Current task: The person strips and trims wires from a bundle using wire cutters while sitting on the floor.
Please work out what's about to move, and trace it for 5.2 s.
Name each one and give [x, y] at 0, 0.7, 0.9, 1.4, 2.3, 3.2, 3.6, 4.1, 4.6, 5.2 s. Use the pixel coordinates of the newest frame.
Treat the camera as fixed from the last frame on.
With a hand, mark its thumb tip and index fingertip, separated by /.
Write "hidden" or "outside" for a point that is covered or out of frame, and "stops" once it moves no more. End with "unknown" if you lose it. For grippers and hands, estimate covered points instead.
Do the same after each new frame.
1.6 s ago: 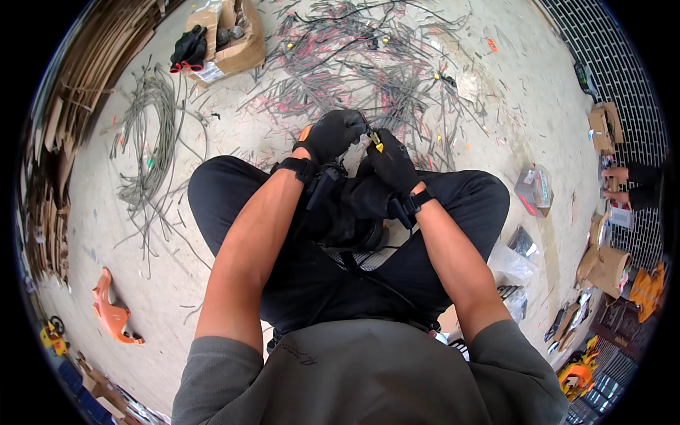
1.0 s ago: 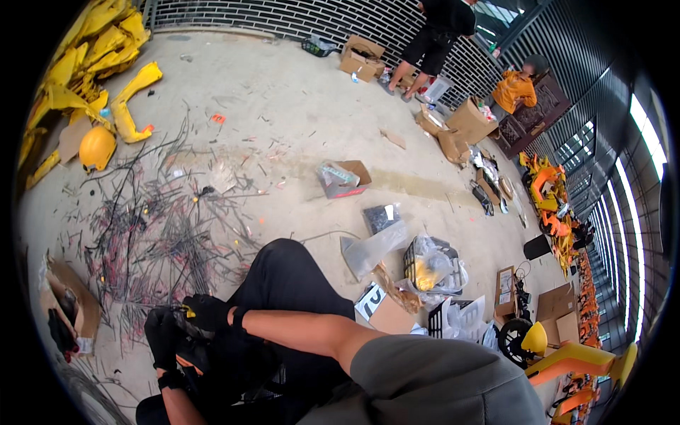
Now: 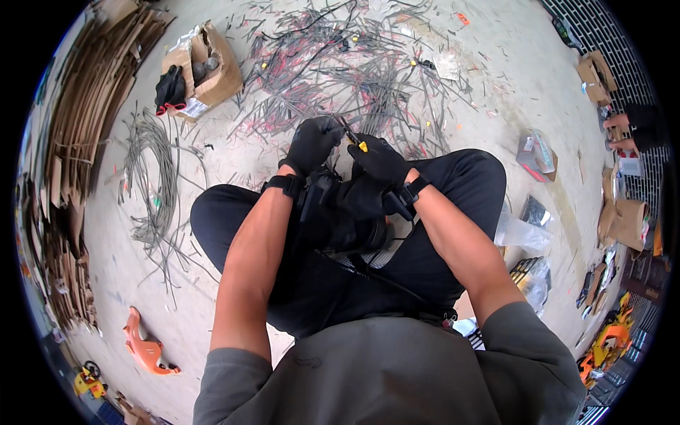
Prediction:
yellow-handled wire cutters: [357, 141] [358, 140] [359, 140] [359, 141] [359, 138] [359, 140] [358, 141] [358, 140] [370, 131] [376, 110]
left hand: [340, 131]/[334, 134] [341, 130]/[341, 135] [341, 130]/[342, 136] [341, 130]/[342, 135] [340, 130]/[340, 136] [343, 131]/[341, 135] [343, 128]/[344, 135] [340, 131]/[345, 135] [335, 129]/[341, 127] [341, 137]/[348, 131]
right hand: [351, 149]/[354, 147] [351, 148]/[350, 143] [351, 148]/[352, 142] [352, 148]/[354, 143] [351, 145]/[358, 145] [349, 148]/[352, 145] [349, 149]/[351, 146] [350, 152]/[355, 149] [361, 134]/[358, 139] [361, 119]/[359, 118]

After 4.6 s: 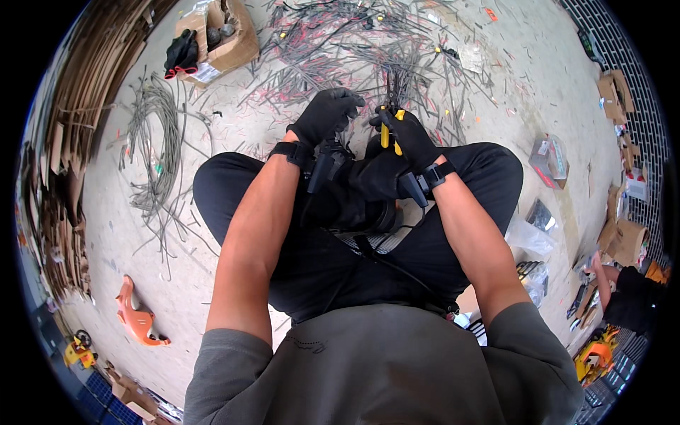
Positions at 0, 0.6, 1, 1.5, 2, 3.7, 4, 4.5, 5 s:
yellow-handled wire cutters: [391, 112] [401, 91] [482, 70] [485, 72] [451, 48] [409, 113] [427, 106] [410, 115] [376, 134]
thin dark gray wire: [368, 105] [374, 107] [451, 59] [453, 60] [411, 36] [380, 124] [383, 123] [354, 112] [354, 111]
left hand: [355, 105]/[361, 104] [362, 114]/[369, 109] [287, 75]/[284, 76] [304, 49]/[290, 39] [400, 84]/[403, 60] [368, 140]/[372, 137] [358, 140]/[363, 134] [339, 109]/[341, 111] [347, 108]/[353, 110]
right hand: [382, 114]/[378, 119] [384, 98]/[382, 97] [463, 67]/[460, 64] [474, 60]/[471, 60] [432, 59]/[427, 57] [394, 120]/[388, 112] [405, 119]/[404, 108] [397, 117]/[389, 117] [368, 146]/[367, 148]

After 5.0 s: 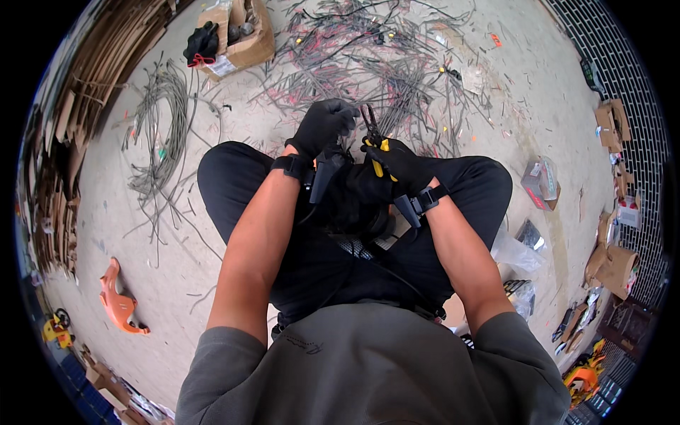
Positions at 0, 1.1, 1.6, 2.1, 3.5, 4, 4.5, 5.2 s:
left hand: [352, 112]/[357, 115] [359, 128]/[357, 131] [358, 128]/[356, 133] [358, 128]/[354, 131] stops

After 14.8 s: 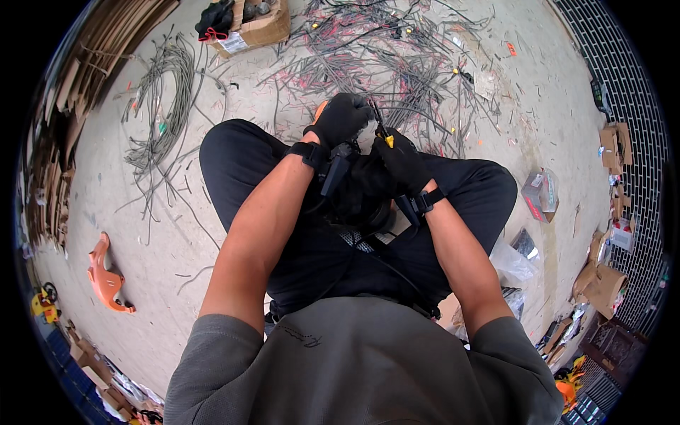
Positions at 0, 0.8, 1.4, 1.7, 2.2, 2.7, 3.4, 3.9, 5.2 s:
yellow-handled wire cutters: [386, 135] [385, 135] [385, 135] [385, 135] [386, 136] [390, 134] [385, 131] [384, 121] [470, 105]
thin dark gray wire: [371, 112] [370, 112] [370, 112] [370, 112] [371, 112] [374, 114] [366, 120] [369, 114] [356, 97]
left hand: [368, 112]/[366, 117] [367, 111]/[365, 116] [368, 112]/[369, 117] [366, 112]/[368, 117] [366, 113]/[368, 118] [367, 116]/[371, 121] [364, 115]/[364, 125] [365, 117]/[366, 125] [343, 98]/[354, 100]
right hand: [379, 147]/[377, 141] [377, 149]/[373, 140] [378, 150]/[373, 141] [378, 150]/[374, 142] [379, 143]/[377, 131] [380, 146]/[378, 137] [374, 127]/[378, 121] [374, 126]/[380, 119] [467, 95]/[459, 94]

